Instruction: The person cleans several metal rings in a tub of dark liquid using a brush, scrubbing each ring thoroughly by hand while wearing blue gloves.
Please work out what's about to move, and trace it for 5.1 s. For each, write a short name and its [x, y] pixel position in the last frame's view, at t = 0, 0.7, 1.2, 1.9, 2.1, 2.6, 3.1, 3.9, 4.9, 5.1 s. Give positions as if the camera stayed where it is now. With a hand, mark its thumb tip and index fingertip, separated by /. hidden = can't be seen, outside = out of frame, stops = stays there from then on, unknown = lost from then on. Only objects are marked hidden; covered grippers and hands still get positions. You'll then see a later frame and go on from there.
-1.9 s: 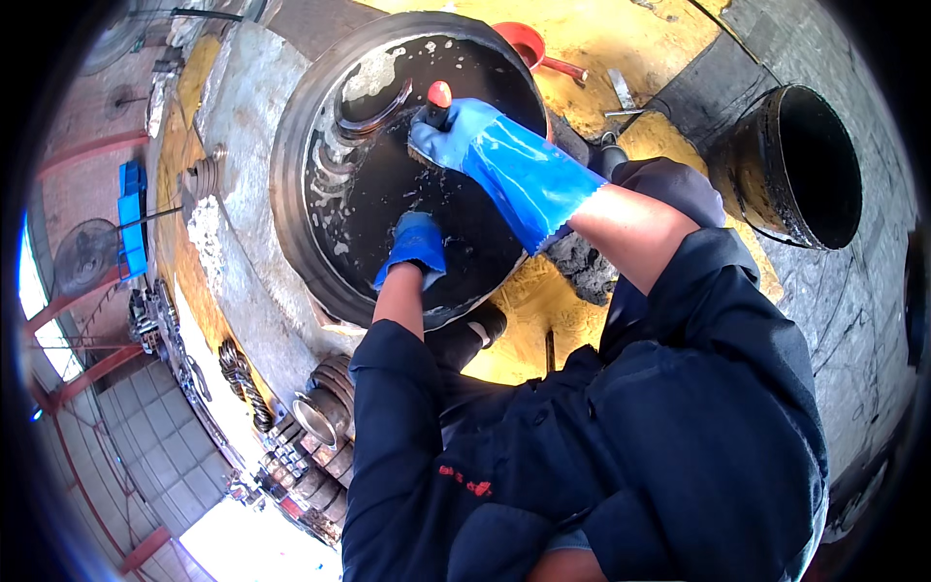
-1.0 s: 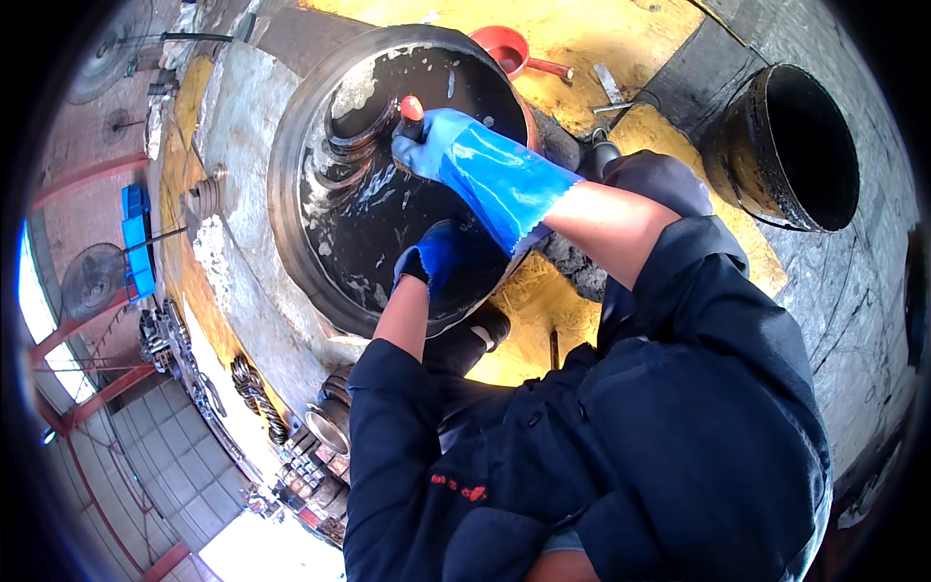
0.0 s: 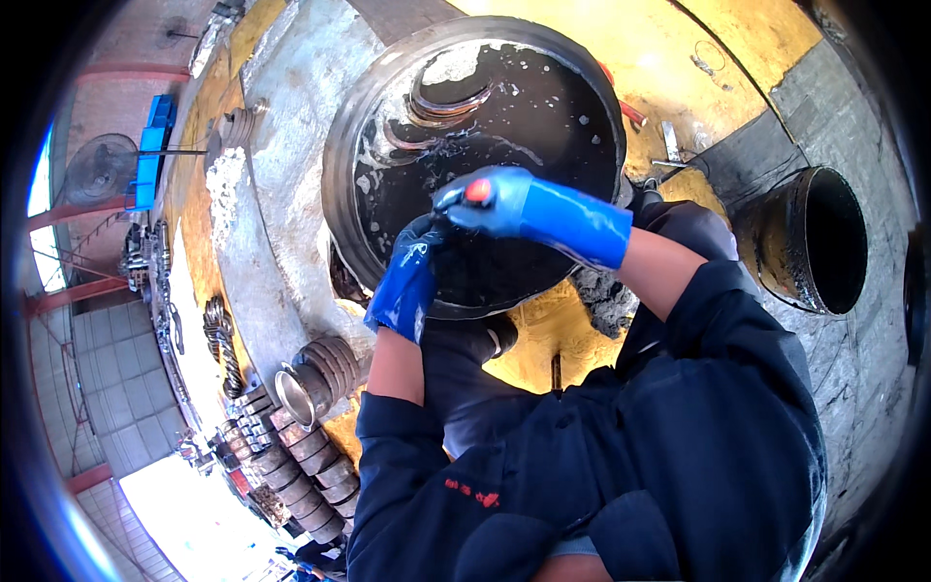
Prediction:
black brush with red-tipped handle: [458, 201] [477, 180] [461, 199] [493, 175] [497, 190] [476, 171] [466, 179] [480, 163] [502, 177] [501, 165]
small copper-colored metal ring: [441, 226] [446, 208] [445, 208] [451, 182] [469, 193] [450, 204] [447, 203] [435, 197] stops
left hand: [448, 223]/[454, 215] [442, 213]/[446, 206] [440, 213]/[444, 207] [438, 196]/[443, 184] [462, 198]/[453, 175] [437, 208]/[446, 201] [435, 205]/[442, 193] [431, 201]/[437, 192] stops
right hand: [450, 216]/[441, 206] [469, 187]/[469, 181] [458, 207]/[447, 192] [471, 191]/[482, 194] [501, 197]/[505, 192] [471, 183]/[456, 168] [458, 188]/[450, 174] [468, 175]/[467, 168] [489, 170]/[500, 176] [487, 174]/[494, 174]

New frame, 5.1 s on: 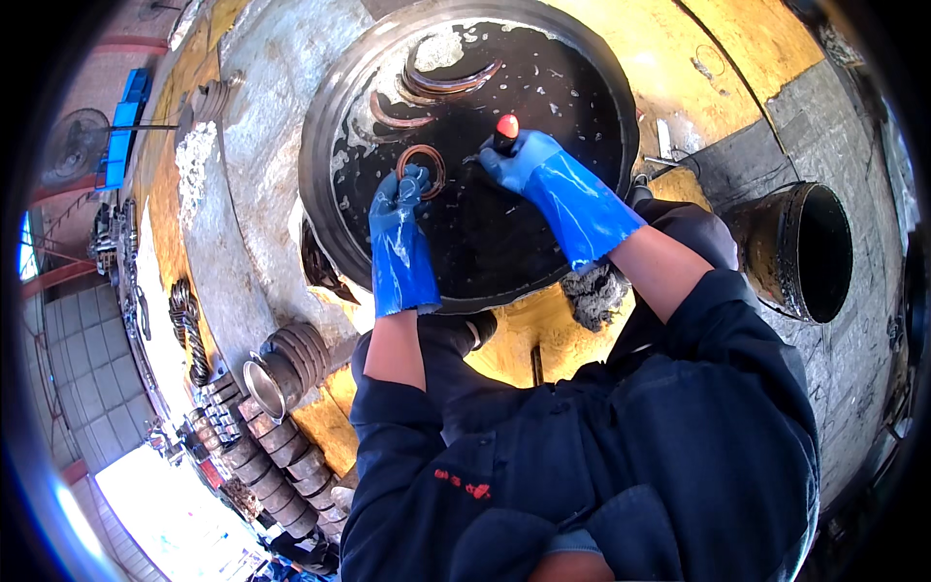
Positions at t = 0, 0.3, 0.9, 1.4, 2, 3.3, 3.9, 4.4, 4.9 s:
black brush with red-tipped handle: [499, 148] [470, 165] [472, 156] [495, 152] [456, 195] [507, 159] [496, 144] [500, 131] [484, 142]
small copper-colored metal ring: [422, 172] [430, 174] [433, 181] [451, 164] [426, 179] [431, 176] [426, 180] [438, 177] [438, 173]
left hand: [422, 182]/[427, 172] [425, 180]/[431, 169] [431, 183]/[434, 175] [444, 175]/[444, 163] [419, 181]/[424, 176] [410, 187]/[425, 180] [408, 188]/[417, 181] [432, 186]/[434, 186] [429, 185]/[427, 180]
right hand: [484, 158]/[490, 158] [472, 171]/[471, 161] [476, 170]/[472, 155] [473, 150]/[470, 154] [457, 201]/[450, 186] [501, 163]/[506, 151] [483, 141]/[482, 144] [492, 136]/[488, 137] [473, 153]/[470, 147]

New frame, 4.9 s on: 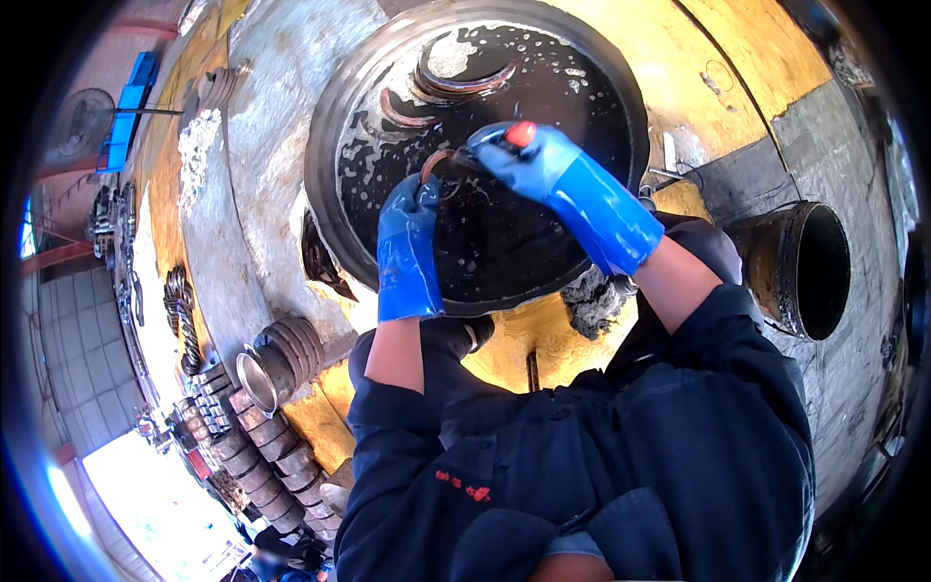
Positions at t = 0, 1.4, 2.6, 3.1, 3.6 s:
black brush with red-tipped handle: [492, 145] [529, 124] [518, 116] [519, 132] [503, 147]
left hand: [434, 187]/[432, 181] [306, 211]/[297, 208] [516, 238]/[515, 230] [461, 205]/[465, 205] [444, 205]/[447, 204]
right hand: [480, 156]/[477, 151] [511, 129]/[511, 119] [506, 123]/[506, 126] [500, 141]/[503, 141] [487, 157]/[485, 159]

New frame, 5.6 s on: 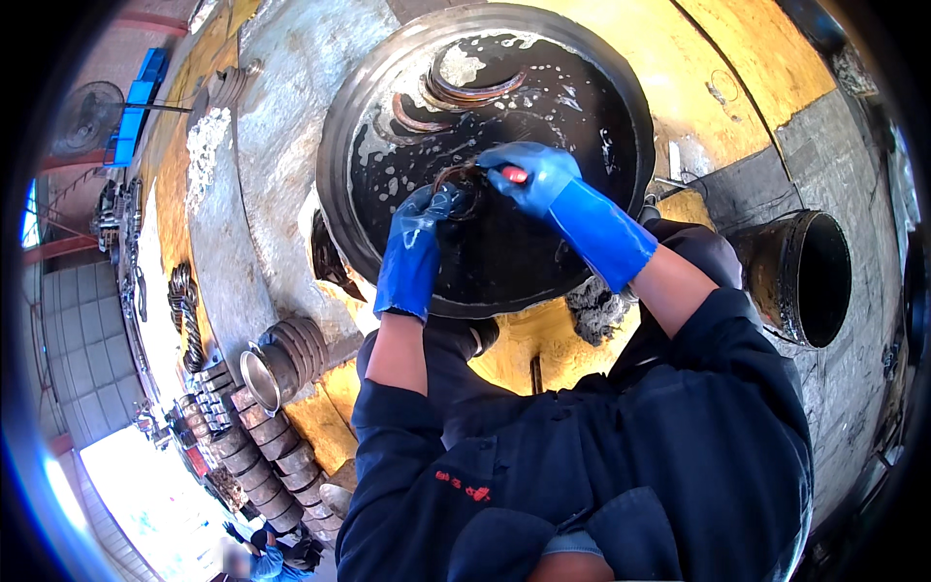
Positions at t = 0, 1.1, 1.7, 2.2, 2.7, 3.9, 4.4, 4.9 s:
black brush with red-tipped handle: [492, 175] [494, 178] [487, 169] [474, 185] [475, 179] [491, 166] [505, 162] [489, 173]
small copper-colored metal ring: [460, 194] [455, 180] [457, 202] [446, 198] [448, 193] [444, 189] [446, 184] [444, 181]
left hand: [447, 197]/[454, 191] [448, 187]/[447, 169] [446, 200]/[456, 197] [442, 194]/[455, 188] [443, 192]/[452, 183] [437, 191]/[443, 184] stops
right hand: [486, 181]/[475, 168] [482, 188]/[491, 180] [485, 179]/[479, 167] [470, 190]/[456, 173] [472, 181]/[461, 166] [487, 175]/[482, 167] [486, 170]/[490, 170] [478, 184]/[474, 182]

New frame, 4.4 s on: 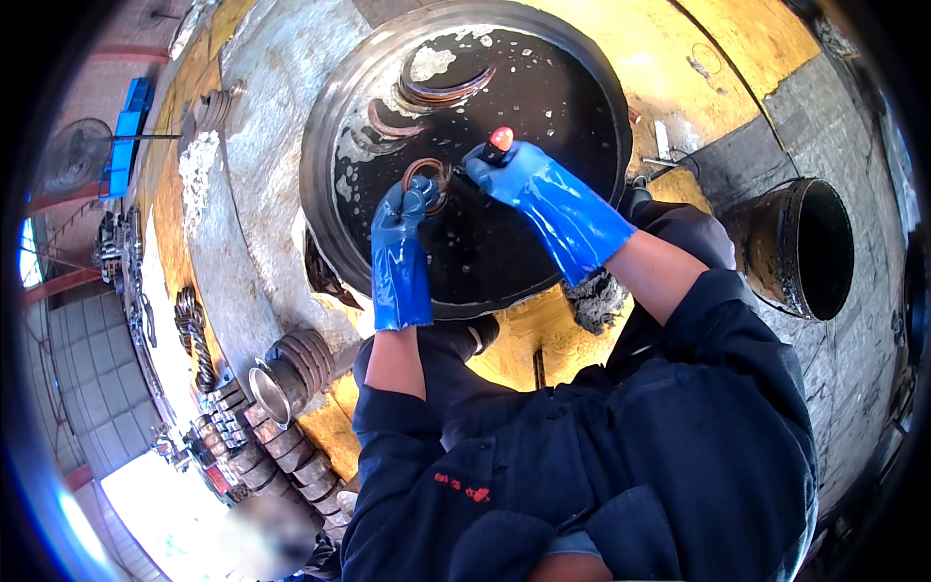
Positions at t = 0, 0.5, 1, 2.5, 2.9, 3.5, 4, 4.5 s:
black brush with red-tipped handle: [484, 157] [468, 170] [457, 186] [506, 138] [515, 113] [550, 88] [589, 83] [552, 83]
small copper-colored metal ring: [426, 186] [423, 183] [422, 192] [283, 262] hidden hidden hidden hidden
left hand: [419, 193]/[423, 183] [415, 193]/[421, 184] [415, 193]/[424, 187] [280, 265]/[276, 265] [396, 201]/[388, 186] [554, 196]/[548, 176] [553, 207]/[552, 188] [528, 208]/[523, 202]
right hand: [465, 168]/[471, 167] [458, 183]/[454, 181] [462, 194]/[457, 177] [494, 138]/[494, 134] [503, 118]/[504, 116] [544, 86]/[541, 88] [555, 77]/[542, 77] [544, 82]/[538, 81]

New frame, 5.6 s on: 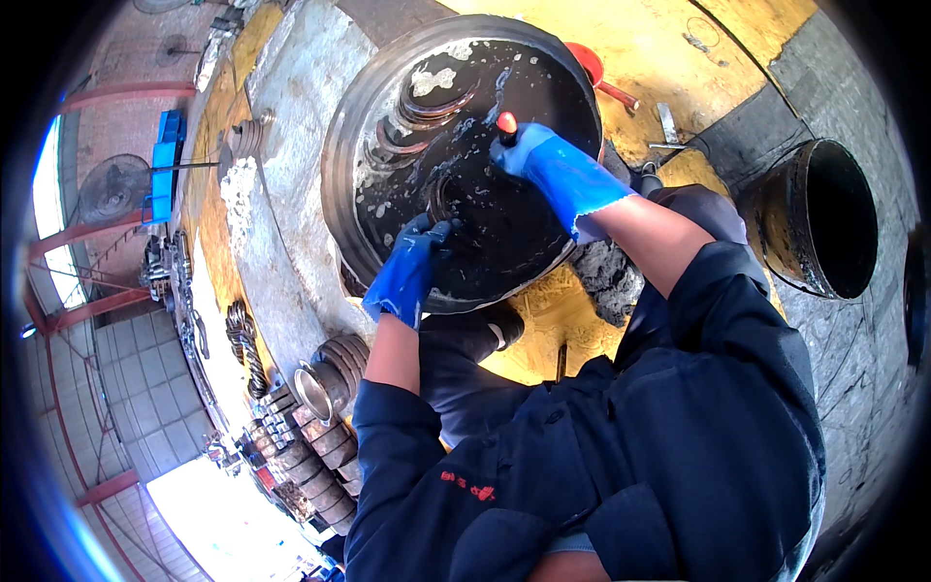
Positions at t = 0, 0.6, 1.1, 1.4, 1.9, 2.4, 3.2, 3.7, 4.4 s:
black brush with red-tipped handle: [505, 141] [486, 180] [448, 190] [509, 141] [469, 152] [462, 168] [497, 173] [494, 145] [509, 164]
large rusty metal ring: [455, 212] [360, 212] [448, 212] [456, 200] [458, 203] [458, 214] [430, 192] [442, 204] [457, 184]
left hand: [448, 224]/[450, 217] [358, 232]/[358, 224] [442, 236]/[444, 217] [446, 224]/[443, 212] [448, 224]/[450, 214] [453, 217]/[461, 211] [411, 211]/[422, 207] [419, 212]/[427, 209] [439, 204]/[444, 203]
right hand: [494, 150]/[504, 152] [471, 187]/[487, 187] [433, 202]/[425, 197] [490, 144]/[492, 151] [458, 157]/[454, 156] [453, 174]/[448, 168] [486, 194]/[479, 186] [492, 154]/[485, 142] [492, 184]/[498, 179]

